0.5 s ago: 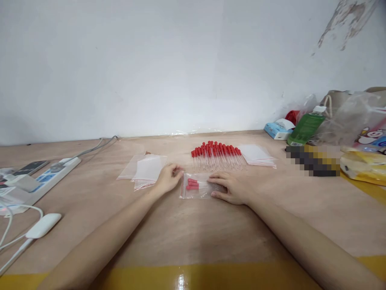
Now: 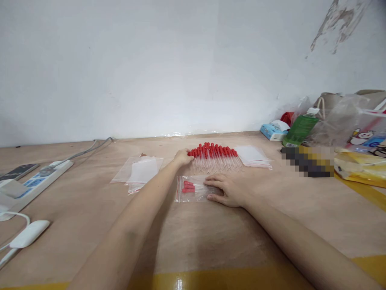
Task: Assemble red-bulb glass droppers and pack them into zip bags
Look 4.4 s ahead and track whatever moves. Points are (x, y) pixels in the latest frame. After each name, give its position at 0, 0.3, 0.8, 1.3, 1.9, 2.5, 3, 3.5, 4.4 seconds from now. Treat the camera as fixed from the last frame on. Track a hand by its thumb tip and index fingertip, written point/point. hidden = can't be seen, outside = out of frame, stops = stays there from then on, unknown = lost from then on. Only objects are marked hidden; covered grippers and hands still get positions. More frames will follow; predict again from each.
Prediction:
red-bulb glass dropper: (189, 157) (187, 155) (161, 176) (169, 186) (185, 194) (189, 192) hidden hidden hidden
red-bulb glass dropper: hidden hidden (188, 162) (188, 162) (188, 162) (188, 162) (188, 162) (188, 162) (156, 175)
left hand: (194, 159)/(192, 154) (192, 155)/(186, 152) (158, 169)/(150, 166) (168, 182)/(160, 179) (176, 196)/(174, 194) (177, 189)/(175, 192) (176, 189)/(174, 193) (179, 168)/(178, 169) (156, 168)/(153, 159)
right hand: (210, 199)/(203, 184) (210, 198)/(203, 184) (210, 198)/(203, 184) (210, 198)/(203, 184) (210, 198)/(204, 183) (210, 198)/(203, 183) (212, 190)/(206, 186) (211, 198)/(202, 187) (212, 200)/(203, 188)

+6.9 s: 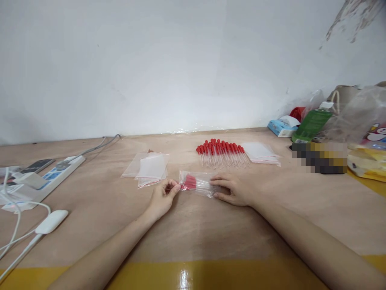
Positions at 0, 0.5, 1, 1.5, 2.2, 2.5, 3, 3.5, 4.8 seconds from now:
clear zip bag of droppers: (198, 183) (197, 187) (195, 188) (190, 199) (175, 157) stops
clear zip bag: hidden hidden hidden hidden hidden hidden (129, 165) (162, 161) (215, 195)
empty clear zip bag: hidden hidden hidden hidden hidden hidden hidden (160, 174) (144, 186)
stack of empty zip bags: (152, 168) (152, 168) (152, 168) (152, 168) (152, 168) (152, 168) (146, 166) (144, 163) (144, 163)
left hand: (180, 185)/(177, 189) (181, 189)/(178, 190) (184, 190)/(180, 182) (184, 195)/(179, 194) (158, 157)/(151, 154) (147, 162)/(140, 161) (133, 162)/(132, 165) (150, 147)/(150, 148) (194, 195)/(194, 190)
right hand: (217, 196)/(209, 184) (216, 197)/(209, 184) (216, 195)/(207, 186) (214, 193)/(208, 185) (215, 192)/(208, 186) (215, 192)/(208, 187) (215, 192)/(208, 187) (217, 186)/(212, 172) (224, 186)/(219, 184)

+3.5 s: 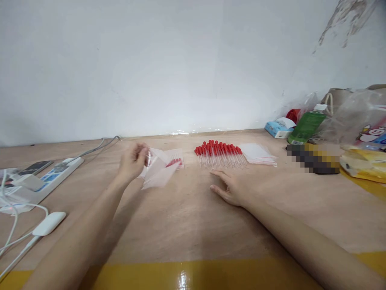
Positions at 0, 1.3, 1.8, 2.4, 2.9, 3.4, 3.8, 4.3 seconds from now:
clear zip bag: (160, 163) (213, 196) (215, 191) stops
empty clear zip bag: (158, 175) (142, 187) stops
red-bulb glass dropper: hidden (197, 157) (197, 156) (197, 154) (182, 166) (181, 179) stops
left hand: (149, 149)/(149, 150) (192, 196)/(192, 190) (201, 155)/(199, 155) (197, 158)/(195, 149) (186, 167)/(179, 152) (184, 176)/(177, 166) stops
right hand: (214, 187)/(210, 173) (221, 187)/(216, 184) (214, 207)/(205, 189) stops

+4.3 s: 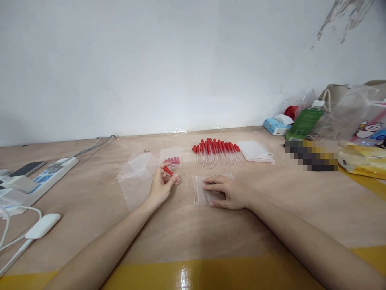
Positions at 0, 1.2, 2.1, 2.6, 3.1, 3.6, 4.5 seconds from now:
clear zip bag: (213, 189) (213, 189) (209, 188) (207, 190) (207, 192) (204, 191) (201, 191)
red-bulb glass dropper: (177, 177) (182, 180) (194, 191) (196, 191) (203, 192) stops
left hand: (180, 175)/(172, 165) (185, 180)/(178, 169) (192, 193)/(190, 189) (189, 194)/(189, 184) (195, 192)/(195, 179) (190, 185)/(190, 179) (194, 150)/(190, 148)
right hand: (213, 207)/(203, 188) (213, 207)/(203, 188) (200, 204)/(194, 185) (214, 200)/(206, 183) (214, 203)/(204, 184) (216, 201)/(208, 183) (216, 202)/(207, 184)

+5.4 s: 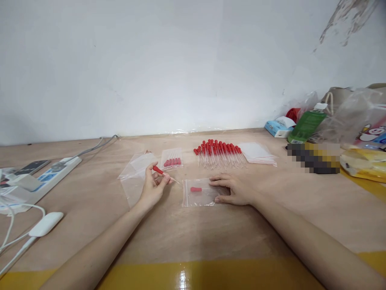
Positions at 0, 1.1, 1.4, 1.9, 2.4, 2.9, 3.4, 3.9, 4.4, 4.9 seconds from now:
red-bulb glass dropper: (166, 176) (195, 190) (198, 190) (202, 187) (201, 188) (201, 188) (201, 188) (201, 188) (201, 189) hidden
red-bulb glass dropper: hidden hidden hidden hidden (196, 156) (187, 154) (167, 177) (175, 181) (182, 188) (196, 191)
left hand: (170, 176)/(159, 164) (187, 191)/(185, 184) (189, 196)/(187, 181) (189, 196)/(189, 180) (199, 161)/(198, 160) (190, 160)/(183, 144) (174, 183)/(161, 166) (181, 186)/(169, 173) (179, 189)/(181, 182) (189, 195)/(189, 184)

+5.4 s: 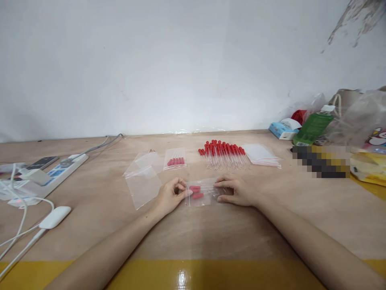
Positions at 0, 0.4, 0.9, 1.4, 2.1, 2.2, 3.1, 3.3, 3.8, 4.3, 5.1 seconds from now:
red-bulb glass dropper: hidden (202, 156) (202, 156) (200, 156) (169, 173) (169, 174) (183, 182) (187, 187) (199, 188) stops
left hand: (191, 191)/(186, 187) (188, 195)/(190, 180) (197, 161)/(197, 159) (201, 161)/(198, 150) (171, 174)/(161, 160) (172, 175)/(161, 160) (182, 184)/(177, 178) (183, 189)/(184, 184) (190, 191)/(187, 180) (189, 172)/(190, 170) (204, 162)/(204, 161)

